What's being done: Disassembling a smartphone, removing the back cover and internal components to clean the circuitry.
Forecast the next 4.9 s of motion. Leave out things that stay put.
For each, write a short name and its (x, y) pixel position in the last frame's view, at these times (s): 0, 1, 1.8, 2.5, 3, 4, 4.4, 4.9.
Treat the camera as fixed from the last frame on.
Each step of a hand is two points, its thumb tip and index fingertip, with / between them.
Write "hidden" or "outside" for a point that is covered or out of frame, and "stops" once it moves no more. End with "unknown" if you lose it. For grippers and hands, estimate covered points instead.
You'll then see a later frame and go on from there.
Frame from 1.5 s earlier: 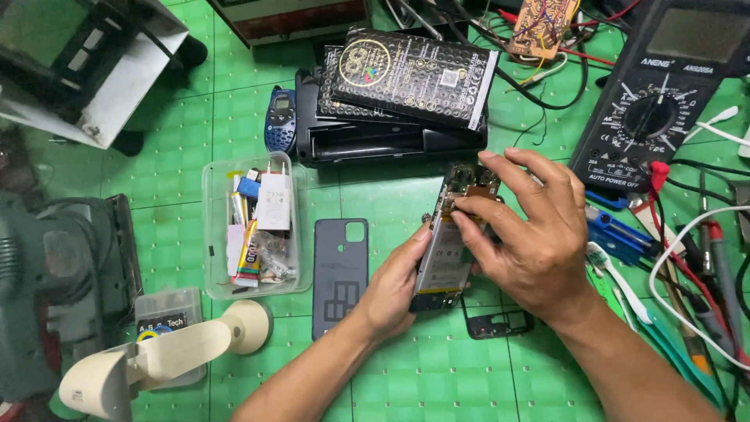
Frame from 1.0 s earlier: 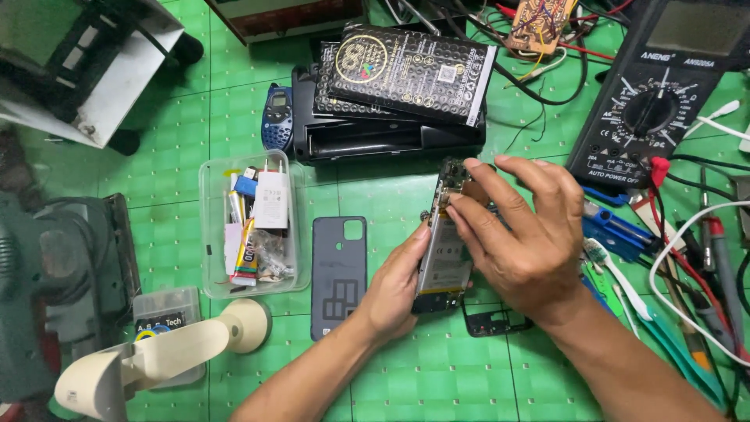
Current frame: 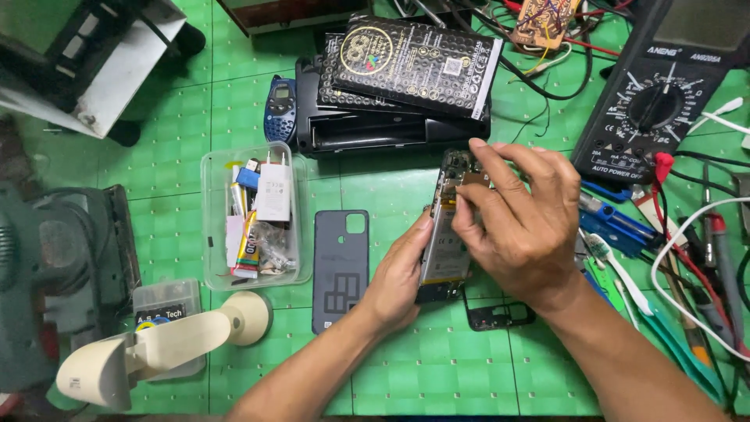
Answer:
opened smartphone with exposed battery: (449, 226) (359, 174) (372, 178) (411, 211) (406, 215) (413, 207) stops
left hand: (425, 223)/(453, 197) (323, 174)/(371, 145) (334, 177)/(383, 151) (374, 193)/(404, 201) (381, 193)/(397, 207) (388, 207)/(409, 189) stops
right hand: (462, 187)/(467, 191) (485, 182)/(482, 186) (497, 185)/(490, 184) (439, 243)/(455, 264) (436, 250)/(433, 257) (439, 239)/(432, 235) (440, 238)/(441, 242) (439, 238)/(450, 251)

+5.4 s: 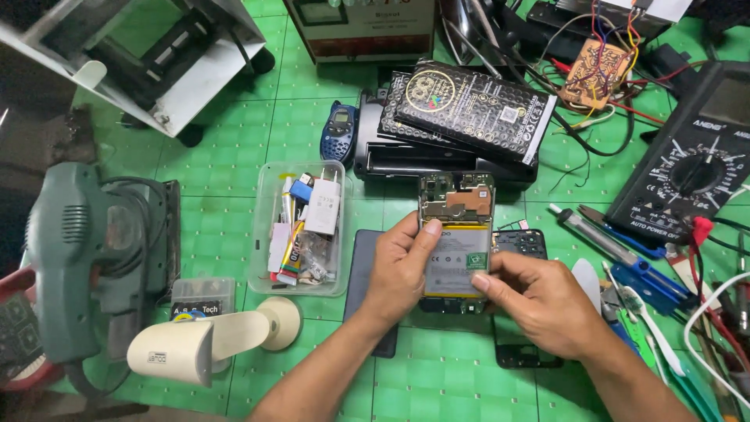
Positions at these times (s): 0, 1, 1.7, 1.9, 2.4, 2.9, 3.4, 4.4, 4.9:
opened smartphone with exposed battery: (455, 243) (452, 251) (451, 253) (451, 252) (461, 258) (468, 266) (469, 269) (478, 285) (478, 285)
white and teal toothbrush: (671, 365) (671, 365) (671, 365) (671, 365) (671, 365) (670, 355) (678, 358) (576, 277) (578, 273)
left hand: (437, 224)/(454, 230) (436, 223)/(451, 230) (439, 224)/(450, 239) (439, 220)/(452, 229) (448, 229)/(465, 232) (461, 237)/(473, 248) (463, 242)/(477, 247) (476, 253)/(489, 246) (477, 253)/(489, 246)
right hand: (477, 279)/(470, 285) (473, 286)/(485, 306) (472, 285)/(487, 306) (480, 282)/(477, 298) (667, 288)/(671, 285) (653, 351)/(673, 342) (662, 349)/(678, 349) (569, 286)/(537, 258) (576, 279)/(538, 256)

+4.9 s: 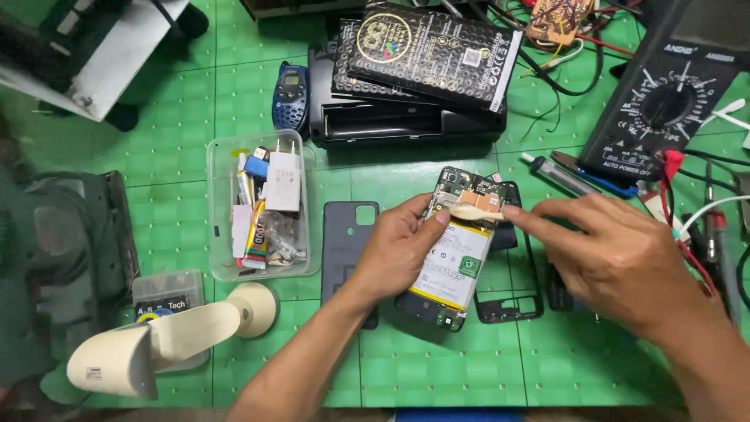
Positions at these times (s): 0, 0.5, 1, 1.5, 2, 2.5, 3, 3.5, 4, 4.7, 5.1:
opened smartphone with exposed battery: (451, 249) (454, 245) (452, 243) (450, 242) (450, 238) (449, 235) (451, 238) (441, 234) stops
white and teal toothbrush: (551, 225) (559, 222) (583, 226) (541, 217) (557, 221) (536, 213) (591, 196) (692, 287) (641, 300) (647, 317) (647, 317)
left hand: (448, 215)/(460, 207) (448, 215)/(461, 208) (444, 214)/(457, 200) (443, 212)/(456, 200) (442, 210)/(456, 199) (439, 208)/(451, 193) (440, 210)/(452, 191) (432, 205)/(443, 192) stops
right hand: (549, 231)/(510, 212) (557, 235)/(522, 213) (580, 238)/(551, 212) (534, 229)/(498, 203) (562, 238)/(529, 210) (540, 224)/(494, 196) (591, 208)/(574, 164) (699, 305)/(705, 274) (641, 305)/(647, 288) (692, 315)/(693, 308) (697, 300)/(698, 299)

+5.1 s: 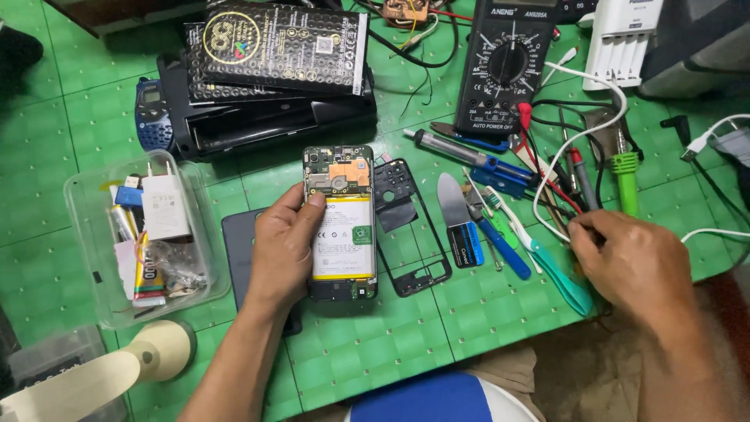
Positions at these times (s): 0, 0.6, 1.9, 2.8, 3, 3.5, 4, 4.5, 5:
opened smartphone with exposed battery: (341, 223) (340, 223) (349, 220) (353, 224) (351, 225) (355, 224) (358, 216) stops
small wooden paintbrush with orange bristles: (567, 230) (572, 242) hidden (380, 192) (368, 188) (391, 177) (402, 168) (423, 166) (418, 174)
left hand: (322, 197)/(336, 182) (322, 197)/(337, 180) (331, 199)/(344, 181) (338, 200)/(352, 184) (338, 200)/(352, 185) (338, 202)/(350, 182) stops
right hand: (576, 229)/(579, 228) (556, 244)/(581, 249) unknown

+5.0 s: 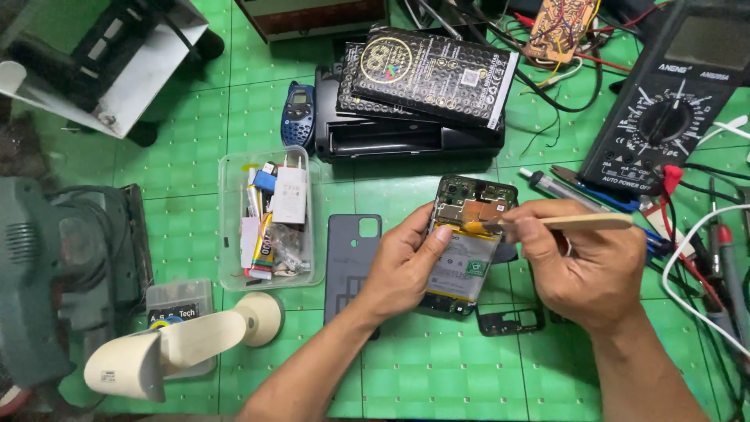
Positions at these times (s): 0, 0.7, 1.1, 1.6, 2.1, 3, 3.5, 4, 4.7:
opened smartphone with exposed battery: (463, 247) (463, 243) (462, 243) (462, 245) (460, 247) (457, 245) (459, 246) (458, 246) (447, 241)
small wooden paintbrush with orange bristles: (548, 224) (548, 227) (547, 227) (544, 227) (545, 228) (525, 247) (527, 253) (509, 241) (590, 210)
left hand: (448, 230)/(464, 210) (448, 232)/(462, 202) (447, 232)/(464, 209) (447, 230)/(464, 211) (447, 228)/(465, 213) (445, 226)/(461, 211) (445, 227)/(463, 209) (445, 225)/(462, 210) (438, 223)/(449, 206)
right hand: (521, 218)/(511, 219) (527, 219)/(515, 221) (524, 219)/(513, 220) (520, 218)/(512, 209) (519, 218)/(508, 221) (501, 239)/(497, 230) (497, 249)/(495, 240) (491, 240)/(488, 234) (568, 200)/(546, 212)

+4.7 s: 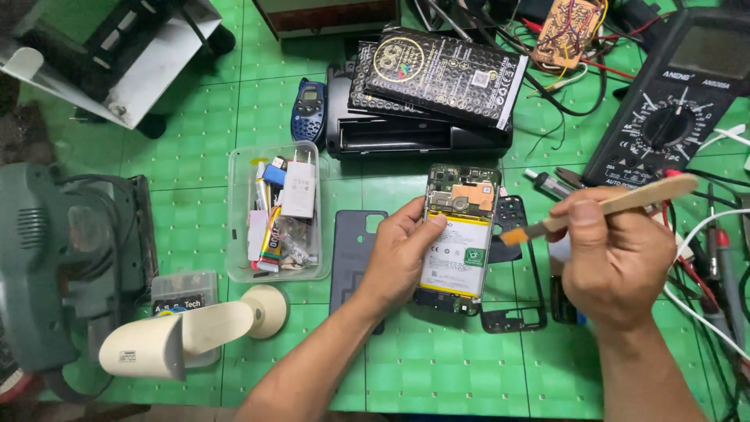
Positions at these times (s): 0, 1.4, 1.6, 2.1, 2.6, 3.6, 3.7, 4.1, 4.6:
opened smartphone with exposed battery: (456, 239) (433, 238) (432, 238) (434, 242) (440, 243) stops
small wooden paintbrush with orange bristles: (599, 210) (570, 222) (569, 225) (567, 226) (518, 231) (519, 230) (521, 226) (539, 221) (506, 234)
left hand: (448, 221)/(458, 204) (439, 211)/(435, 201) (439, 209)/(436, 201) (445, 216)/(439, 205) (448, 218)/(444, 203) stops
right hand: (579, 200)/(556, 212) (549, 214)/(535, 206) (547, 216)/(536, 206) (544, 216)/(533, 206) (501, 227)/(492, 218) (504, 221)/(494, 219) (505, 224)/(495, 224) (520, 213)/(507, 218) (491, 229)/(482, 224)

